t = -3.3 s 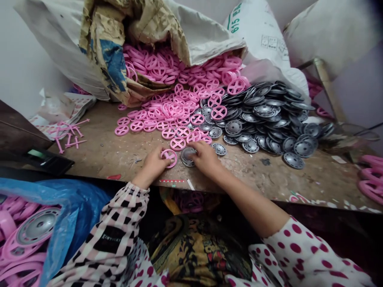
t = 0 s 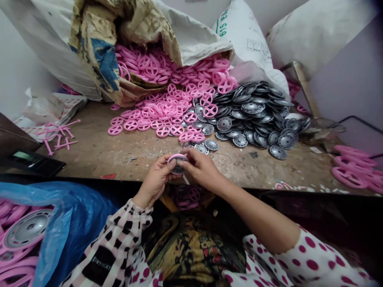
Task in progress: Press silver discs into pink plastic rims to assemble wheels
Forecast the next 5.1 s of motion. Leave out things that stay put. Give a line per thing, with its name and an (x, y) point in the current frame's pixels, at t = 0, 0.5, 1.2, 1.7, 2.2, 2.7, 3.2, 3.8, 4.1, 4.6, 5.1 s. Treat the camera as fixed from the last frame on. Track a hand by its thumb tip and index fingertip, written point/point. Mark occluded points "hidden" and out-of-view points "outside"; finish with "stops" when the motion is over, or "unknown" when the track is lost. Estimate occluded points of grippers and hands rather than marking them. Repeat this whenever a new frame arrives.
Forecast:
pink plastic rim: (178, 162) (185, 192) hidden hidden hidden hidden hidden hidden hidden hidden hidden
silver disc: (178, 165) (187, 193) hidden hidden hidden hidden hidden hidden hidden hidden hidden
pink plastic rim: (186, 137) (186, 137) (186, 133) (183, 166) (181, 166) (186, 168) (186, 170) (184, 177) (190, 179) (194, 186) hidden
silver disc: (202, 149) (202, 149) (203, 143) (183, 162) (182, 167) (186, 171) (186, 171) (184, 180) (190, 183) (194, 188) hidden
left hand: (179, 162)/(178, 160) (180, 165)/(176, 161) (182, 141)/(183, 140) (179, 172)/(178, 171) (179, 174)/(177, 166) (190, 172)/(183, 166) (188, 172)/(181, 167) (186, 174)/(185, 172) (189, 180)/(190, 177) (190, 184)/(194, 184) (164, 150)/(166, 149)
right hand: (179, 163)/(179, 157) (188, 187)/(181, 184) (205, 150)/(200, 146) (183, 155)/(180, 155) (183, 165)/(182, 163) (188, 166)/(187, 166) (188, 171)/(188, 161) (187, 177)/(183, 167) (191, 177)/(189, 174) (191, 181)/(190, 182) (187, 159)/(186, 151)

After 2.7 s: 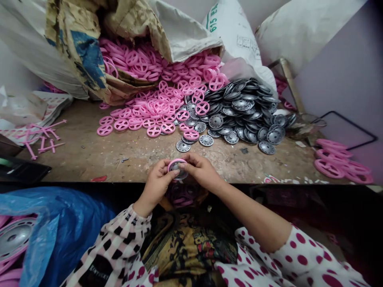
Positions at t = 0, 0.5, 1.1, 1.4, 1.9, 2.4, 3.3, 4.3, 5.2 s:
pink plastic rim: (177, 167) (178, 169) (174, 177) (180, 179) (185, 185) hidden hidden hidden hidden
silver disc: (178, 170) (178, 171) (174, 180) (180, 183) (185, 188) hidden hidden hidden hidden
pink plastic rim: (154, 131) (154, 131) (154, 131) (154, 131) (154, 131) (154, 131) (162, 152) (170, 156) hidden
silver disc: (183, 146) (183, 146) (183, 146) (183, 146) (183, 146) (182, 143) (186, 164) (170, 161) hidden
pink plastic rim: (191, 135) (191, 135) (191, 135) (191, 135) (191, 135) (191, 135) (191, 135) (191, 135) (185, 147)
left hand: (182, 170)/(176, 165) (180, 171)/(173, 166) (178, 173)/(177, 171) (181, 179)/(182, 175) (183, 182)/(187, 182) (157, 149)/(159, 148) (161, 154)/(159, 146) (173, 153)/(170, 154) (178, 155)/(184, 146)
right hand: (180, 165)/(180, 164) (180, 169)/(180, 160) (179, 176)/(175, 166) (183, 176)/(180, 173) (183, 180)/(182, 180) (180, 157)/(179, 149) (185, 162)/(185, 157) (173, 156)/(171, 154) (188, 152)/(185, 154)

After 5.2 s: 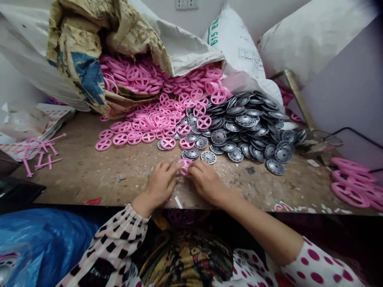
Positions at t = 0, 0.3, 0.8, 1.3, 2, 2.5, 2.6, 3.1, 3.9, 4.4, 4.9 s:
pink plastic rim: (185, 167) (175, 169) (174, 174) (179, 179) (180, 189) hidden hidden hidden hidden hidden hidden
silver disc: (202, 143) (201, 143) (181, 163) (178, 183) (181, 196) hidden hidden hidden hidden hidden hidden
pink plastic rim: (168, 143) (168, 143) (168, 143) (168, 143) (168, 143) (168, 143) (168, 143) (168, 143) (175, 158) (175, 175) (179, 211)
silver disc: (190, 153) (190, 153) (190, 153) (190, 153) (190, 153) (190, 153) (190, 153) (183, 153) (186, 161) (168, 196) (177, 227)
left hand: (177, 177)/(184, 167) (174, 173)/(174, 169) (169, 173)/(172, 173) (177, 177)/(178, 176) (182, 195)/(182, 187) (161, 188)/(159, 182) (162, 188)/(160, 183) (161, 159)/(164, 156) (177, 157)/(176, 156) (176, 176)/(174, 171) (174, 184)/(170, 174)
right hand: (188, 175)/(185, 175) (196, 157)/(191, 153) (194, 169)/(183, 161) (181, 177)/(179, 165) (181, 188)/(182, 184) (174, 214)/(171, 200) (177, 189)/(176, 182) (189, 155)/(184, 149) (193, 156)/(192, 150) (179, 175)/(175, 161) (179, 205)/(172, 201)

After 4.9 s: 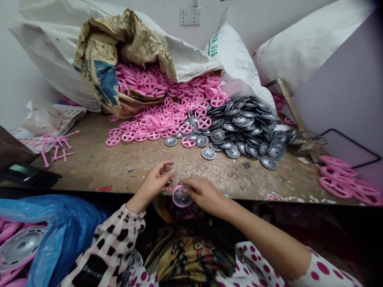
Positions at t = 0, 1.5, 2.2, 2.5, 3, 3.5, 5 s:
pink plastic rim: (188, 142) (180, 169) (184, 178) (183, 181) (183, 208) hidden hidden
silver disc: (208, 153) (201, 152) (184, 181) (184, 185) hidden hidden hidden
bunch of pink plastic rims: hidden hidden hidden hidden hidden (171, 116) (165, 121)
left hand: (178, 170)/(174, 164) (176, 170)/(177, 168) (186, 177)/(180, 176) (186, 181)/(183, 178) (177, 178)/(175, 170) (181, 180)/(180, 177) (180, 183)/(184, 180)
right hand: (182, 190)/(176, 188) (206, 150)/(200, 145) (185, 175)/(183, 173) (185, 179)/(181, 178) (187, 202)/(179, 189) (200, 145)/(205, 136) (158, 133)/(161, 126)

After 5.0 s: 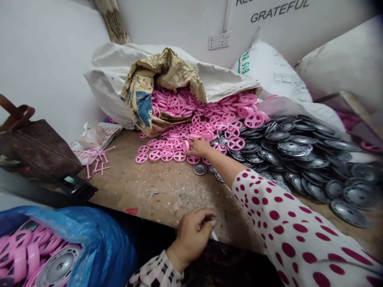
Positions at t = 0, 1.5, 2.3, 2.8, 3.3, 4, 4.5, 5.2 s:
bunch of pink plastic rims: (193, 142) (220, 175) stops
pink plastic rim: hidden (207, 186) (205, 184) (209, 197) (215, 210) (215, 206) (221, 222) hidden
silver disc: hidden hidden (246, 203) (219, 198) (215, 214) (214, 208) (222, 227) hidden
pink plastic rim: hidden hidden (213, 196) (213, 196) (213, 196) (213, 196) (213, 196) (208, 189)
silver disc: hidden (225, 214) (225, 214) (225, 214) hidden hidden hidden (218, 206)
left hand: (212, 222)/(217, 218) (217, 211)/(216, 209) (205, 188)/(202, 191) (204, 199)/(203, 194) (214, 211)/(211, 203) (218, 209)/(217, 200) (221, 218)/(223, 212) (205, 199)/(207, 196)
right hand: (185, 153)/(188, 145) (234, 195)/(228, 188) (254, 208)/(247, 199) (223, 204)/(218, 187) (220, 212)/(216, 197) (222, 224)/(224, 212) (223, 219)/(218, 213) (220, 218)/(218, 209)

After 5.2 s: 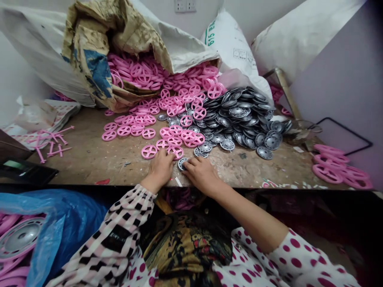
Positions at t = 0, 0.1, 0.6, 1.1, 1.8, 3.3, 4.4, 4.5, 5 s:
pink plastic rim: (175, 152) (175, 152) (178, 163) (183, 166) (182, 171) hidden hidden hidden hidden
silver disc: (184, 163) (184, 161) (180, 163) (183, 169) (182, 173) hidden hidden hidden hidden
pink plastic rim: (175, 141) (175, 141) (175, 141) (175, 141) (175, 141) (174, 156) (179, 173) (179, 177) (179, 176)
silver disc: hidden hidden (205, 147) (205, 147) (205, 147) (203, 146) (179, 175) stops
left hand: (172, 160)/(175, 158) (174, 158)/(175, 160) (179, 160)/(175, 159) (184, 164)/(178, 163) (185, 168)/(177, 167) (167, 156)/(169, 156) (181, 170)/(175, 170) (181, 173)/(175, 173) (180, 176)/(173, 175)
right hand: (184, 171)/(183, 165) (189, 166)/(184, 161) (186, 160)/(180, 155) (183, 162)/(182, 160) (183, 167)/(180, 165) (202, 147)/(202, 139) (182, 169)/(178, 169) (181, 174)/(176, 172) (182, 176)/(180, 168)

